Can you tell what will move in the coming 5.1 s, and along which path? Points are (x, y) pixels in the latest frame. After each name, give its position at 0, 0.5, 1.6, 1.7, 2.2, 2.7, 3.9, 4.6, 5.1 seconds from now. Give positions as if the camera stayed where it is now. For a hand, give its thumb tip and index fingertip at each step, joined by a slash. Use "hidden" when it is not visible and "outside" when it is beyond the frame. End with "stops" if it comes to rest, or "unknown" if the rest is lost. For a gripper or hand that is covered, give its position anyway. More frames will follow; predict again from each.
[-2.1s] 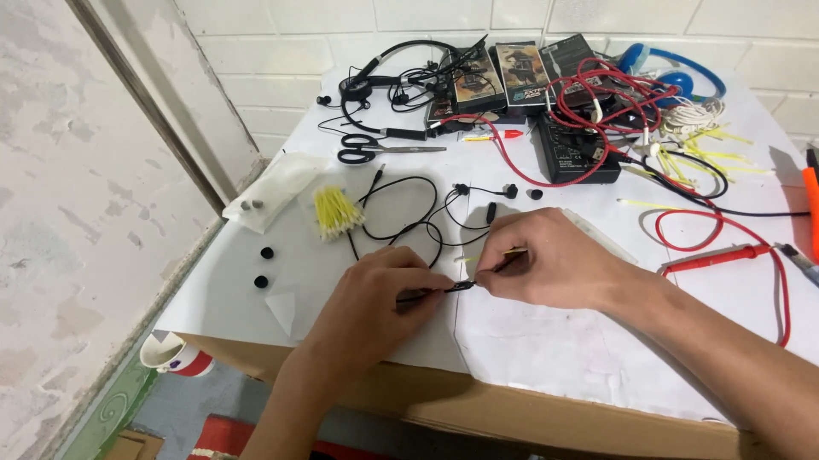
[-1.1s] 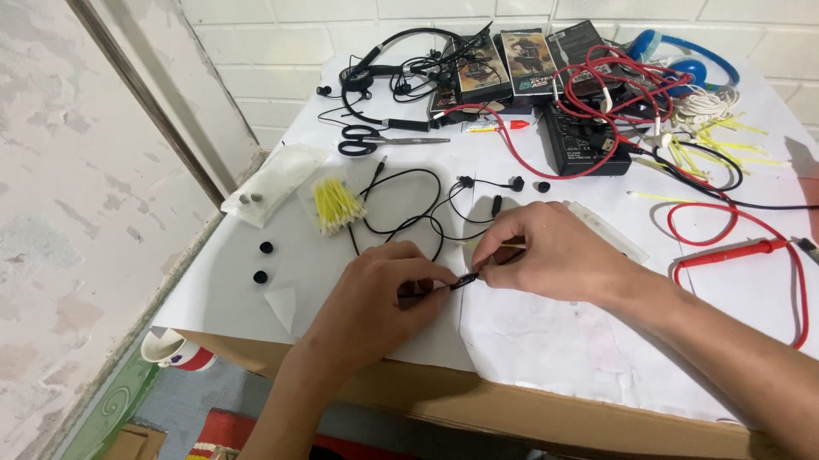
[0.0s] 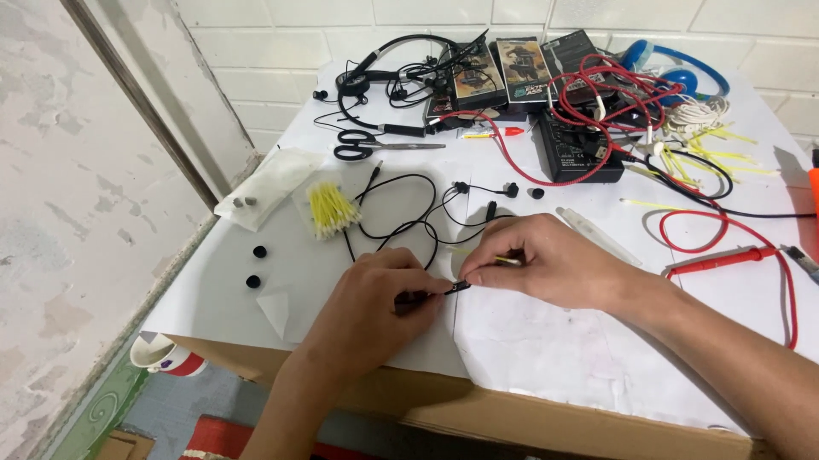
yellow cotton swab: (489, 256) (493, 249) (494, 260) (494, 259) (491, 263) (490, 264) (490, 254) (491, 252) (486, 272)
right hand: (468, 279)/(459, 281) (478, 276)/(469, 278) (477, 288)/(475, 286) (477, 288)/(476, 285) (478, 292)/(468, 285) (468, 282)/(460, 288) (481, 286)/(476, 278) (490, 286)/(472, 275) (490, 292)/(480, 298)

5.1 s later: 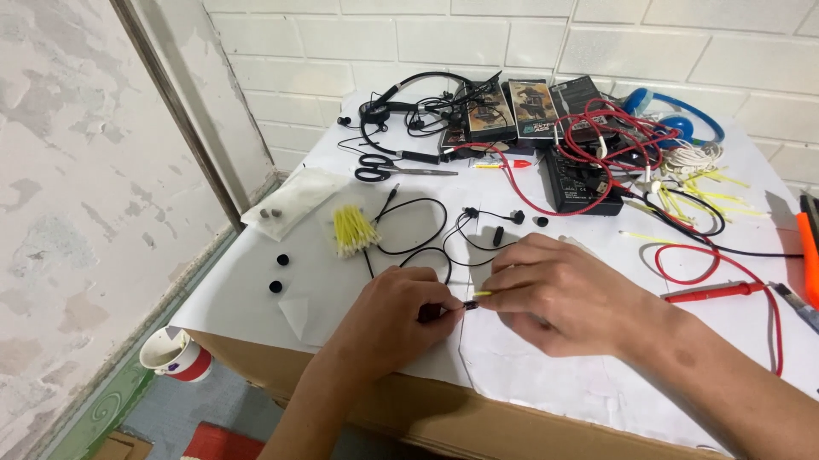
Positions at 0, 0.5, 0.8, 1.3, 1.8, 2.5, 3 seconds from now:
right hand: (496, 310)/(485, 315) (506, 307)/(473, 308) (502, 312)/(474, 307) (502, 312)/(469, 310) (508, 305)/(475, 306) (507, 303)/(476, 304) (500, 309)/(469, 309)

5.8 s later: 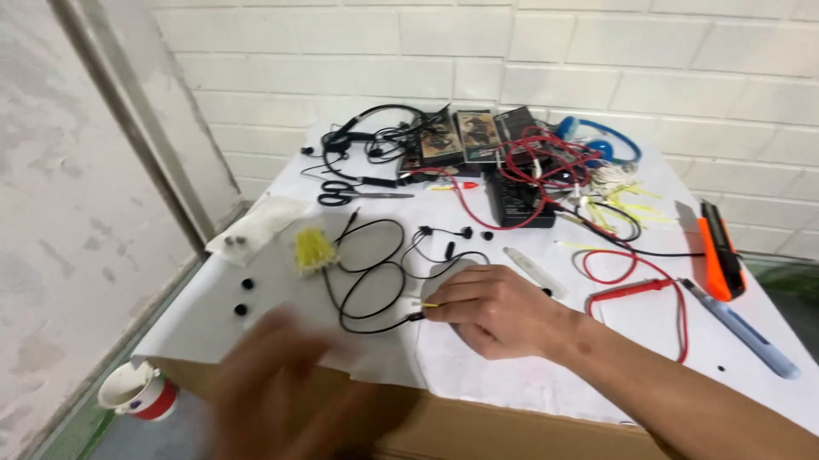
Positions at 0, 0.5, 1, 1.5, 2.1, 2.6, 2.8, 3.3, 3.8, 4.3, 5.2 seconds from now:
yellow cotton swab: (439, 304) (437, 308) (435, 310) (433, 311) (438, 299) (437, 306) (436, 298) (430, 295) (424, 296) (424, 294) (429, 302)
right hand: (452, 313)/(426, 321) (449, 310)/(421, 319) (455, 314)/(428, 325) (450, 316)/(429, 326) (461, 308)/(427, 314) (461, 311)/(431, 320) (464, 308)/(430, 312) (432, 316)/(423, 314) (432, 310)/(425, 306) (431, 317)/(423, 304) (441, 313)/(418, 313)

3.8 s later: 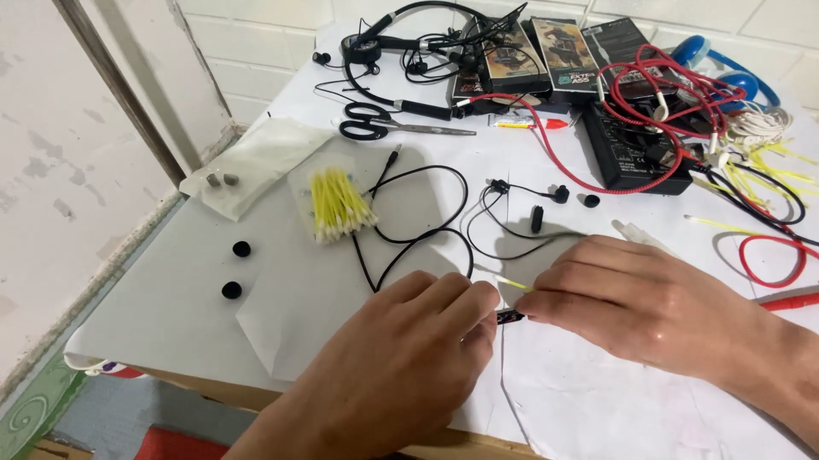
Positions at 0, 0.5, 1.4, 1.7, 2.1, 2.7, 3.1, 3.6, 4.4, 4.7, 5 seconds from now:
yellow cotton swab: (527, 287) (532, 286) (538, 300) (537, 296) (539, 288) (544, 291) (567, 294) (563, 284) (553, 294) stops
left hand: (484, 333)/(481, 328) (485, 335)/(486, 321) (478, 340)/(481, 323) (467, 347)/(485, 323) (462, 355)/(483, 325) (462, 355)/(485, 324) (461, 343)/(482, 323) (469, 348)/(494, 323) (473, 348)/(492, 322) (476, 342)/(492, 327) (471, 350)/(487, 325)
right hand: (544, 313)/(527, 302) (543, 324)/(527, 301) (562, 321)/(517, 314) (568, 298)/(521, 313) (558, 316)/(530, 309) (558, 326)/(531, 309) (550, 307)/(528, 311) (539, 303)/(529, 307) (537, 309)/(524, 307) (544, 316)/(525, 316) (543, 314)/(527, 317)

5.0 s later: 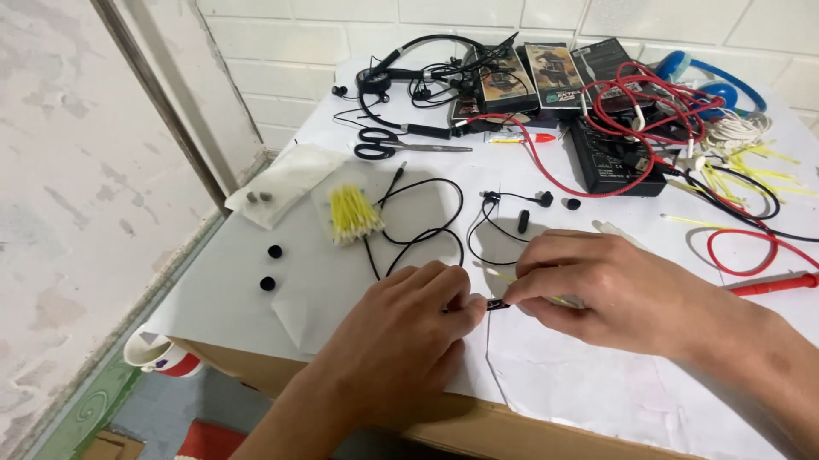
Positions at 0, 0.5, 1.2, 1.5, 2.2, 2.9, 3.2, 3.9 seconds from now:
left hand: (459, 333)/(473, 312) (456, 329)/(475, 314) (492, 347)/(483, 323) (499, 354)/(486, 324) (483, 320)/(486, 304) (486, 312)/(488, 303) (485, 315)/(487, 299) (484, 307)/(485, 303)
right hand: (519, 301)/(507, 304) (518, 306)/(503, 311) (520, 308)/(517, 303) (530, 315)/(516, 305) (531, 307)/(521, 295) (524, 300)/(511, 290) (521, 301)/(509, 295) (514, 302)/(506, 288)

